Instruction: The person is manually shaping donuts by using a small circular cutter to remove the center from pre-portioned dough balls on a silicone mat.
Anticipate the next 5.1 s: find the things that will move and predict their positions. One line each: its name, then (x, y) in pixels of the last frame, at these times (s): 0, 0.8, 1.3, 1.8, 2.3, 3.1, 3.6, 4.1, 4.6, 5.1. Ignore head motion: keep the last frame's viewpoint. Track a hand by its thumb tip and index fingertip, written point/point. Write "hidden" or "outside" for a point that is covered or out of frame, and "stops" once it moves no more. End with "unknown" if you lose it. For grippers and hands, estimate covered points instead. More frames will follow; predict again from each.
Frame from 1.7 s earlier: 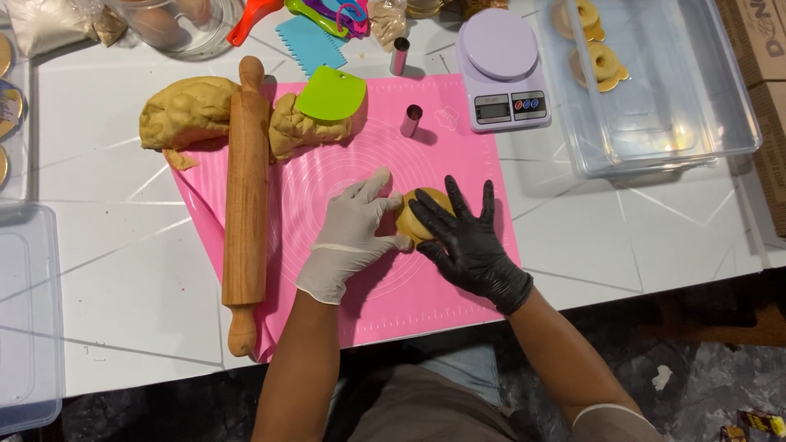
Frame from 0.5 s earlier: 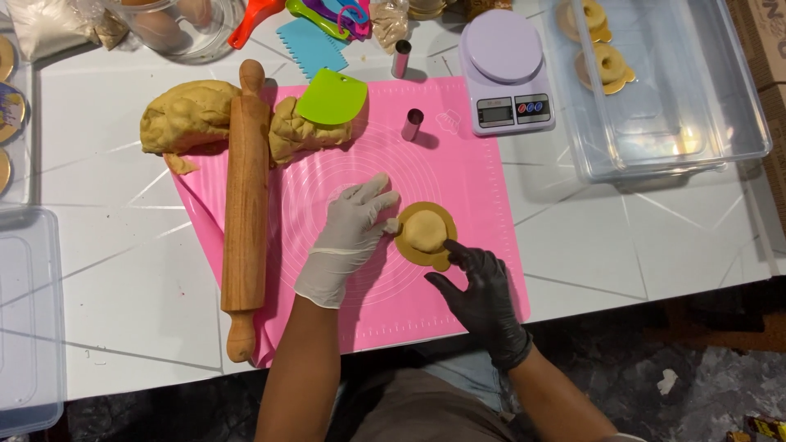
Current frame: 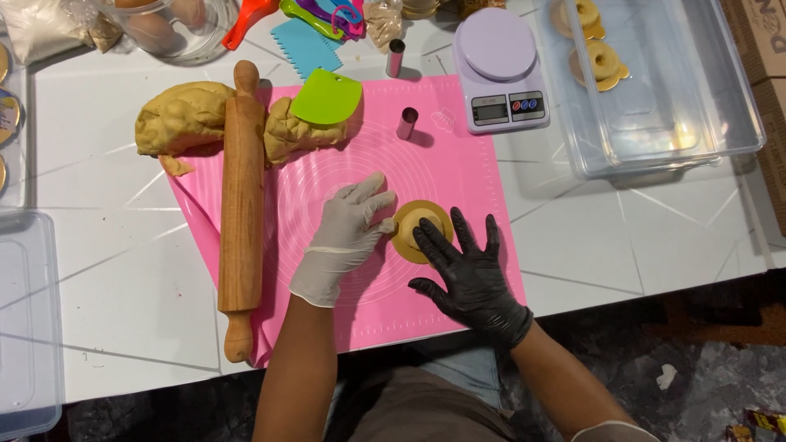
left hand: (401, 226)/(394, 199) (408, 241)/(408, 196) (406, 237)/(406, 199) (410, 244)/(408, 200) (410, 248)/(409, 199) (406, 246)/(406, 194) (406, 245)/(405, 195) (398, 228)/(399, 217) (397, 231)/(399, 220) (401, 238)/(404, 207)
right hand: (412, 281)/(416, 231) (403, 289)/(448, 232) (432, 255)/(465, 176) (421, 259)/(437, 177) (415, 273)/(415, 211) (411, 290)/(407, 227) (403, 292)/(400, 227) (417, 258)/(420, 200) (418, 263)/(417, 216) (407, 278)/(402, 222)

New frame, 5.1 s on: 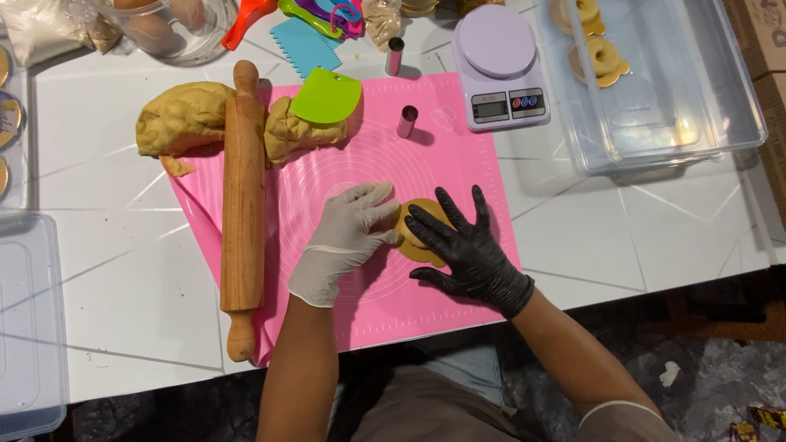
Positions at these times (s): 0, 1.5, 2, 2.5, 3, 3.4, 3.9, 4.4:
left hand: (404, 236)/(407, 205) (416, 220)/(413, 192) (438, 217)/(398, 164) (440, 219)/(410, 175) (442, 219)/(408, 170) (444, 212)/(409, 171) (434, 207)/(408, 176) (444, 219)/(414, 183)
right hand: (410, 276)/(405, 220) (405, 278)/(409, 223) (405, 277)/(415, 227) (407, 278)/(416, 231) (406, 278)/(416, 231) (409, 267)/(417, 218) (402, 271)/(409, 218) (412, 269)/(415, 225)

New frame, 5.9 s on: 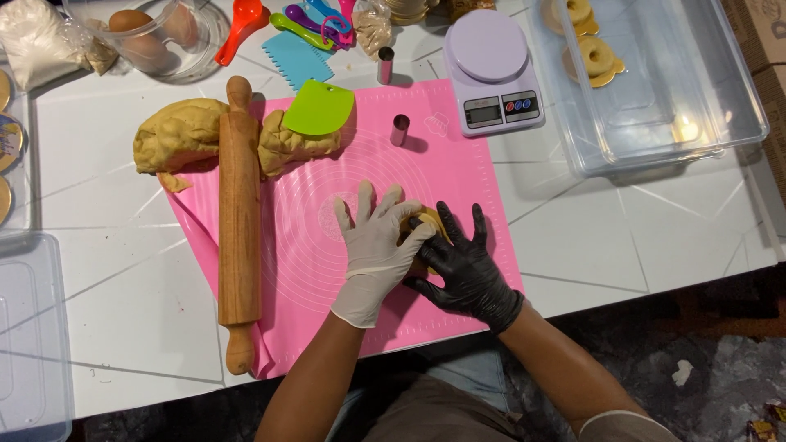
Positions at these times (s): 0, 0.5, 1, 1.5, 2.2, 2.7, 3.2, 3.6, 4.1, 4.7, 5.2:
left hand: (434, 227)/(420, 202) (433, 228)/(415, 194) (432, 220)/(408, 195) (437, 223)/(414, 195) (431, 220)/(413, 196) (432, 219)/(421, 196) (425, 218)/(417, 204) (409, 210)/(408, 202) (326, 191)/(368, 184) (300, 191)/(354, 186) (404, 251)/(395, 200)
right hand: (407, 276)/(406, 234) (411, 275)/(405, 238) (408, 276)/(408, 232) (414, 270)/(410, 235) (414, 272)/(411, 236) (413, 269)/(410, 237) (416, 268)/(411, 236) (407, 272)/(409, 228) (402, 281)/(406, 224) (412, 281)/(413, 221) (428, 283)/(449, 231)

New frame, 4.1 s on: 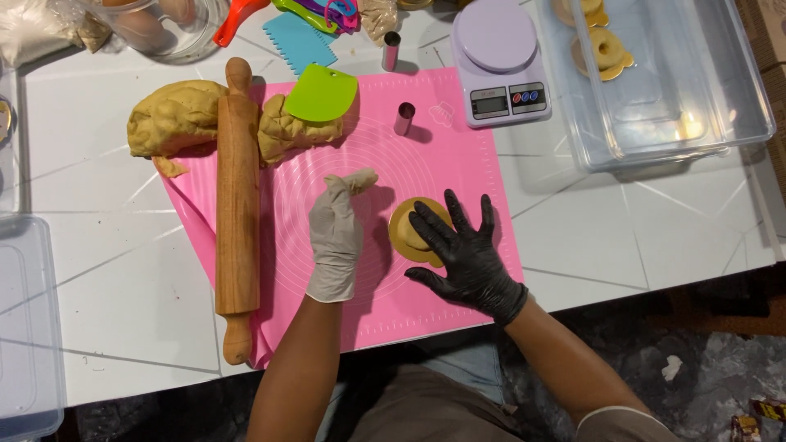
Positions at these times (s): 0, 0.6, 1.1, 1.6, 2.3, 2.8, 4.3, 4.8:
left hand: (329, 179)/(371, 174) (303, 179)/(357, 175) (407, 243)/(398, 191) (406, 250)/(403, 195) (395, 210)/(399, 197) (391, 205)/(397, 192) stops
right hand: (404, 273)/(409, 216) (414, 273)/(417, 212) (430, 276)/(453, 223) (401, 293)/(448, 235) (408, 273)/(428, 205) (394, 287)/(402, 223) (416, 266)/(403, 227) (428, 251)/(412, 222)

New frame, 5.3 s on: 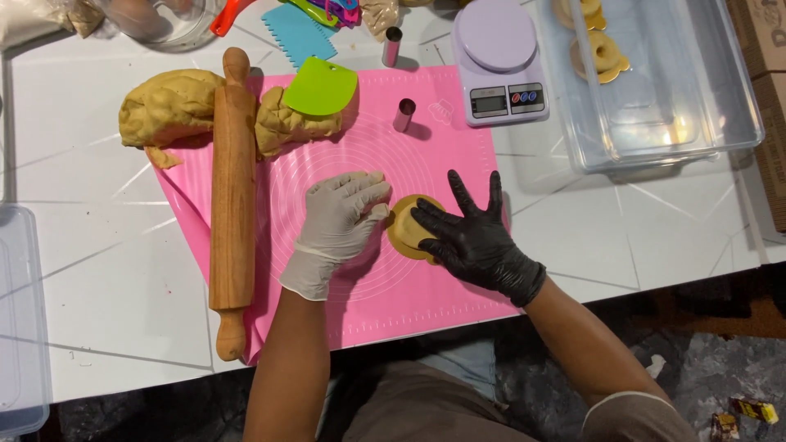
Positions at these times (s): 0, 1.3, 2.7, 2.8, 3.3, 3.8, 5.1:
right hand: (425, 244)/(414, 211) (408, 267)/(410, 223) (391, 257)/(389, 216) (392, 255)/(389, 214) (403, 245)/(400, 210) (412, 246)/(410, 211) (410, 271)/(411, 225)

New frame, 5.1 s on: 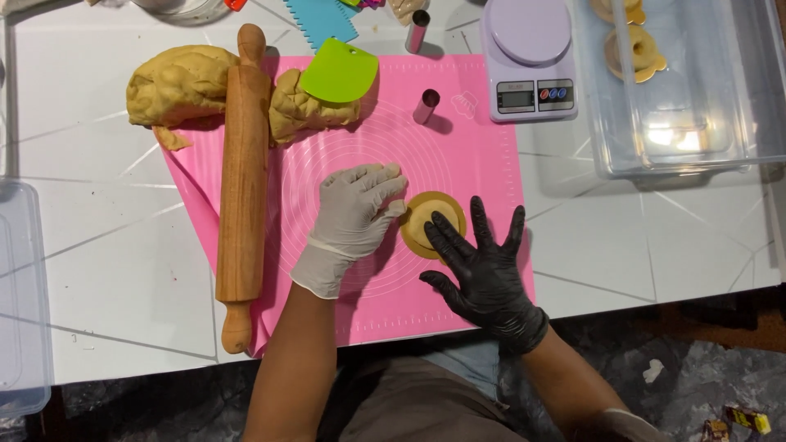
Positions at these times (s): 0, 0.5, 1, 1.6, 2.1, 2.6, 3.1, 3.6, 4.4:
right hand: (422, 273)/(426, 226) (426, 268)/(428, 223) (413, 272)/(419, 228) (407, 268)/(413, 225) (398, 267)/(398, 222) (403, 259)/(404, 216) (406, 254)/(411, 210) (416, 249)/(419, 209) (431, 252)/(431, 212)

